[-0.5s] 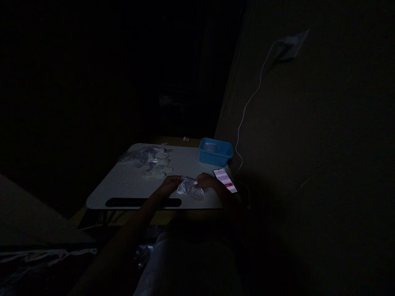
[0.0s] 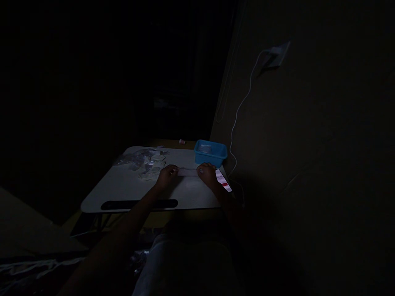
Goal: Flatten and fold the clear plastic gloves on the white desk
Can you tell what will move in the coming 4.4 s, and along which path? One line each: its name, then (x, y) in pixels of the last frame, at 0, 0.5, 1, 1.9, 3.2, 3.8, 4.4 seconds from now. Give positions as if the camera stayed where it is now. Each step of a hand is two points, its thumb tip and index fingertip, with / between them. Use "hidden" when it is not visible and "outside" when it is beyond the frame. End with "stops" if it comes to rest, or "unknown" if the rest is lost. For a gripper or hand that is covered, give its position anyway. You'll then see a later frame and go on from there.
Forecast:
clear plastic glove: (188, 172) (187, 185) (182, 185) (186, 185) stops
left hand: (178, 172)/(179, 172) (176, 185)/(181, 180) unknown
right hand: (198, 171)/(196, 172) (194, 190)/(191, 182) (179, 189)/(180, 181) (190, 186)/(194, 176) (181, 191)/(181, 181) (189, 186)/(192, 178) (186, 190)/(186, 180)

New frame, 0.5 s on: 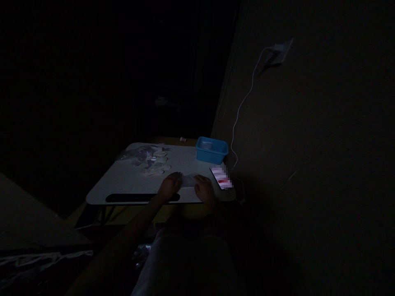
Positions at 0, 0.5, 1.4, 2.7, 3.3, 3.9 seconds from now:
right hand: (196, 185)/(192, 177) (181, 184)/(182, 176) (192, 181)/(195, 172) (182, 185)/(183, 177) (191, 181)/(193, 174) (188, 185)/(187, 175)

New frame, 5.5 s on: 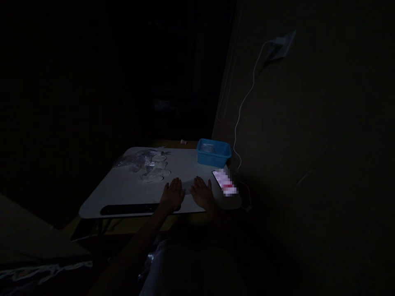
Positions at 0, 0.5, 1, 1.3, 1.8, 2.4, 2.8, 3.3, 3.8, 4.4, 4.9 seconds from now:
clear plastic glove: (188, 186) (188, 186) (188, 186) (191, 187) (192, 186) (191, 187) (190, 187) (189, 188) (191, 193) (195, 196) (194, 198)
left hand: (183, 190)/(181, 181) (184, 190)/(181, 181) (183, 190)/(181, 181) (182, 190)/(181, 182) (183, 190)/(181, 181) (180, 187)/(182, 185) (183, 196)/(184, 187) (191, 205)/(189, 197) (186, 212)/(185, 196) (187, 214)/(190, 207) (190, 209)/(192, 207)
right hand: (191, 187)/(193, 179) (191, 188)/(192, 178) (192, 185)/(195, 178) (204, 181)/(205, 176) (203, 184)/(202, 178) (204, 184)/(202, 179) (204, 183)/(202, 179) (205, 183)/(202, 178) (205, 183)/(203, 179) (205, 183)/(203, 179) (206, 192)/(200, 183)

